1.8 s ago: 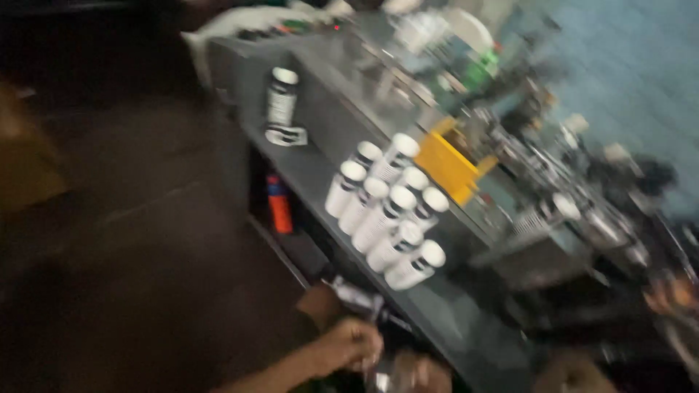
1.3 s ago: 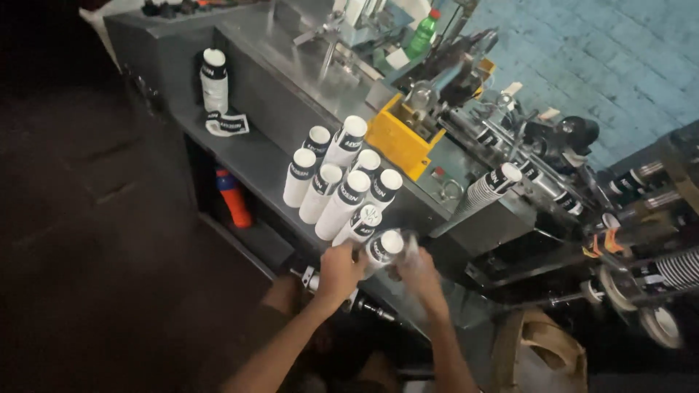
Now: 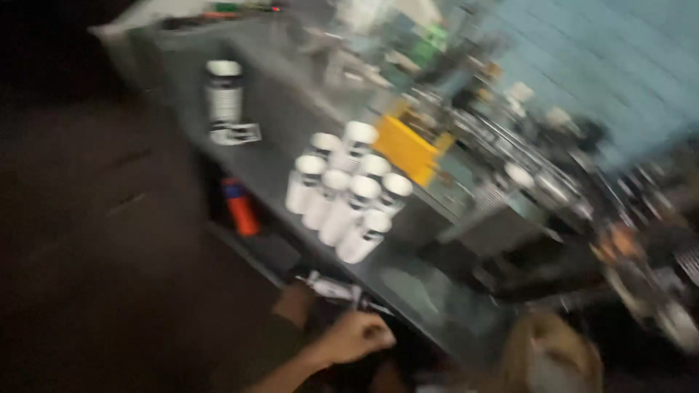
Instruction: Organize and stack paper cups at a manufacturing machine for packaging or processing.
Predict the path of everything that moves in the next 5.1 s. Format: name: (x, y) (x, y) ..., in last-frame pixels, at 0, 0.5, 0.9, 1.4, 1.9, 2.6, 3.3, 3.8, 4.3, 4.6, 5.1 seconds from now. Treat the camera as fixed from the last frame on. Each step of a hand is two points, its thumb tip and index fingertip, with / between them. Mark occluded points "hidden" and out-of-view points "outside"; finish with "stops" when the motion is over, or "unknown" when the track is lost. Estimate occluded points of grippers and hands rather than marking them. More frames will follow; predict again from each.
stack of paper cups: (500, 191) (511, 209) (479, 226) (416, 260) (395, 244) stops
stack of paper cups: hidden hidden hidden (357, 296) (392, 294) (412, 271) (405, 268) (405, 268) (405, 268) (414, 266) (422, 266)
stack of paper cups: (688, 263) (688, 263) (688, 263) (688, 263) (688, 263) (688, 263) outside (462, 244) (411, 312) (391, 305) (415, 314)
left hand: (389, 329)/(386, 331) (360, 319)/(360, 319) (385, 316)/(385, 295) (368, 309)/(358, 290) (392, 318)/(386, 274) (388, 332)/(384, 284) unknown
right hand: (469, 357)/(467, 336) (457, 242)/(460, 236) unknown

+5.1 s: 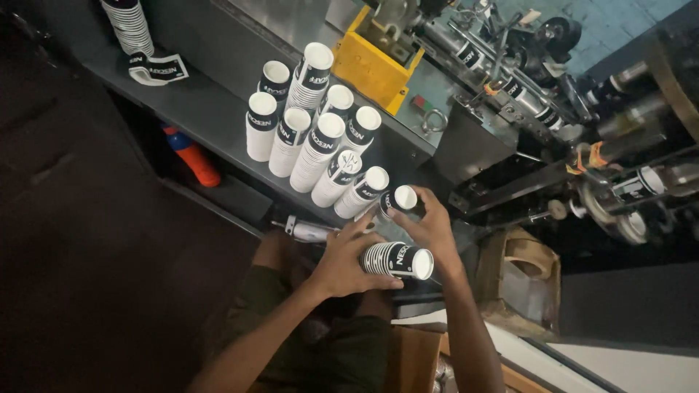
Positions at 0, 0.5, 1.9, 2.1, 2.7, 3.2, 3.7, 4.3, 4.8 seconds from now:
stack of paper cups: (396, 261) (399, 260) (402, 259) (403, 261) (390, 276) (379, 276) (416, 256) (407, 225) (407, 225)
short stack of paper cups: hidden hidden hidden hidden hidden hidden hidden (389, 260) (432, 251)
left hand: (395, 287)/(385, 245) (397, 289)/(385, 248) (402, 284)/(392, 247) (403, 286)/(392, 250) (389, 303)/(384, 263) (380, 301)/(374, 263) (378, 280)/(381, 237) (387, 278)/(390, 241) (350, 236)/(337, 209)
right hand: (390, 213)/(404, 190) (390, 208)/(407, 187) (411, 219)/(428, 188) (406, 202)/(418, 186) (440, 238)/(449, 212) (416, 210)/(434, 188) (383, 277)/(398, 251) (403, 245)/(415, 230) (414, 256)/(423, 244)

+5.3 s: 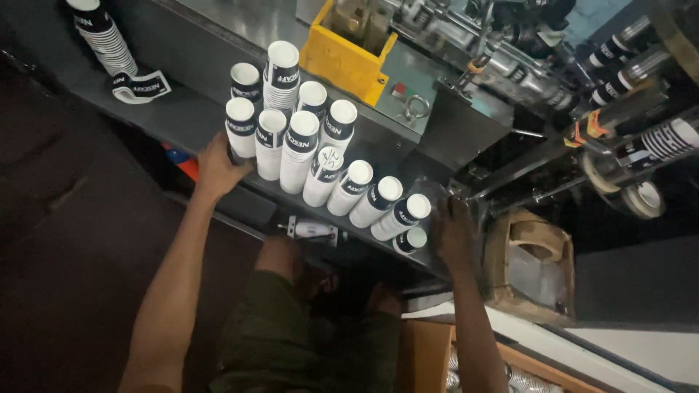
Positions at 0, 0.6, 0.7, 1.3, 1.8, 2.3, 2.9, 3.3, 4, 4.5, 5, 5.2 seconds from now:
stack of paper cups: (240, 131) (406, 287) (418, 284) (395, 270) (431, 233) (422, 242) stops
short stack of paper cups: hidden hidden hidden hidden (389, 279) (398, 279) (436, 246) (428, 242) stops
left hand: (253, 162)/(232, 130) (375, 299)/(381, 259) (387, 298)/(387, 255) (396, 292)/(389, 246) (394, 299)/(393, 261) (396, 302)/(396, 255) (408, 323)/(408, 298) unknown
right hand: (437, 219)/(442, 200) (376, 301)/(397, 271) (390, 295)/(411, 268) (407, 283)/(435, 254) (414, 244)/(431, 231) (399, 290)/(406, 271) (424, 254)/(440, 241) unknown

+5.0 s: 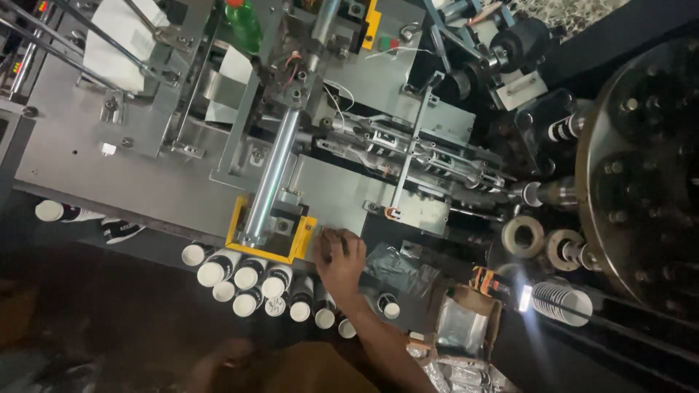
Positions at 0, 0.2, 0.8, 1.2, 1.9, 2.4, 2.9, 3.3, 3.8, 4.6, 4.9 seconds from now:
stack of paper cups: (197, 254) (197, 254) (210, 263) (188, 316) outside (400, 344) (419, 392) (407, 383) stops
short stack of paper cups: hidden hidden hidden hidden hidden (357, 382) (376, 387) outside outside hidden hidden
clear plastic sleeve: (398, 269) (398, 269) (398, 269) (398, 269) (398, 269) (398, 269) (398, 269) (398, 269) (398, 269) (414, 310) (408, 330)
left hand: (222, 368)/(215, 353) (210, 308)/(193, 288) (218, 278)/(207, 257) (206, 319)/(190, 301) outside/(381, 383) outside/(354, 372) outside/(371, 370) outside/(376, 384) outside/(284, 385) (409, 385)/(388, 355) outside
right hand: (319, 242)/(326, 232) (316, 245)/(324, 235) (303, 264)/(310, 243) (315, 287)/(333, 261) outside (391, 350)/(404, 339) (400, 382)/(416, 360) outside/(415, 370) (404, 355)/(407, 339) outside outside

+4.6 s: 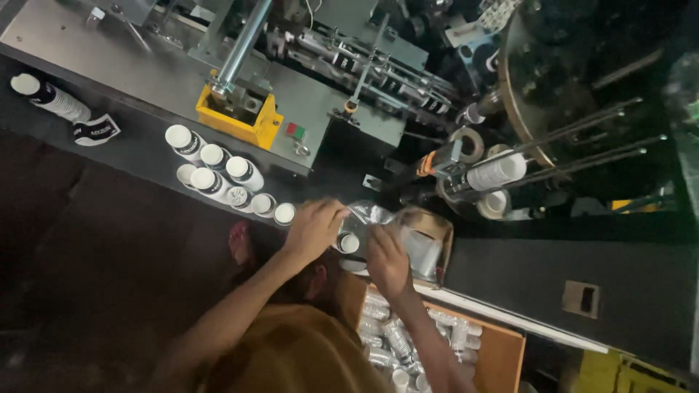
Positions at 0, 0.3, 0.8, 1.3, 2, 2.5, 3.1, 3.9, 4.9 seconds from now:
stack of paper cups: (347, 242) (347, 242) (347, 242) (351, 252) (367, 264) (380, 314) hidden hidden hidden
clear plastic sleeve: (368, 215) (363, 235) (356, 290) (350, 256) (369, 259) (380, 293) hidden hidden hidden
stack of paper cups: (495, 171) (495, 171) (495, 171) (495, 171) (495, 171) (495, 171) (495, 171) (495, 171) outside
left hand: (352, 220)/(335, 200) (360, 244)/(355, 250) (366, 275)/(360, 280) (340, 255)/(339, 257) (337, 263)/(338, 262) (372, 258)/(368, 257) (366, 271)/(364, 268) (372, 247)/(371, 245) (353, 269)/(354, 262)
right hand: (369, 242)/(367, 235) (379, 259)/(384, 243) (369, 303)/(365, 296) (364, 242)/(361, 237) (366, 271)/(370, 249) (380, 278)/(369, 269) (415, 263)/(418, 254) (411, 254)/(414, 246) (613, 128)/outside

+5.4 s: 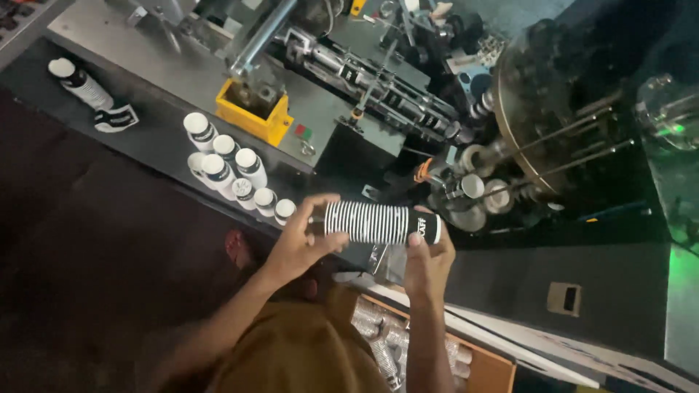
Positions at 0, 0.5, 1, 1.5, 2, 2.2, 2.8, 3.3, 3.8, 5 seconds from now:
stack of paper cups: (380, 224) (374, 248) (386, 271) (343, 251) (338, 251) (337, 247) (255, 224) (284, 211) (304, 241) (243, 213)
stack of paper cups: hidden hidden hidden (439, 269) (434, 263) (428, 259) (284, 154) (272, 142) stops
left hand: (340, 238)/(337, 203) (353, 265)/(355, 226) (356, 285)/(356, 239) (335, 259)/(346, 241) (327, 258)/(343, 246) (332, 263)/(340, 238) (265, 235)/(258, 212) (277, 237)/(259, 197) (283, 250)/(270, 206) (258, 227)/(247, 207)
right hand: (401, 241)/(410, 214) (374, 267)/(401, 228) (385, 284)/(422, 252) (409, 279)/(444, 249) (405, 276)/(434, 248) (397, 272)/(425, 242) (285, 167)/(291, 137) (293, 232)/(298, 189) (306, 269)/(318, 224) (290, 158)/(307, 132)

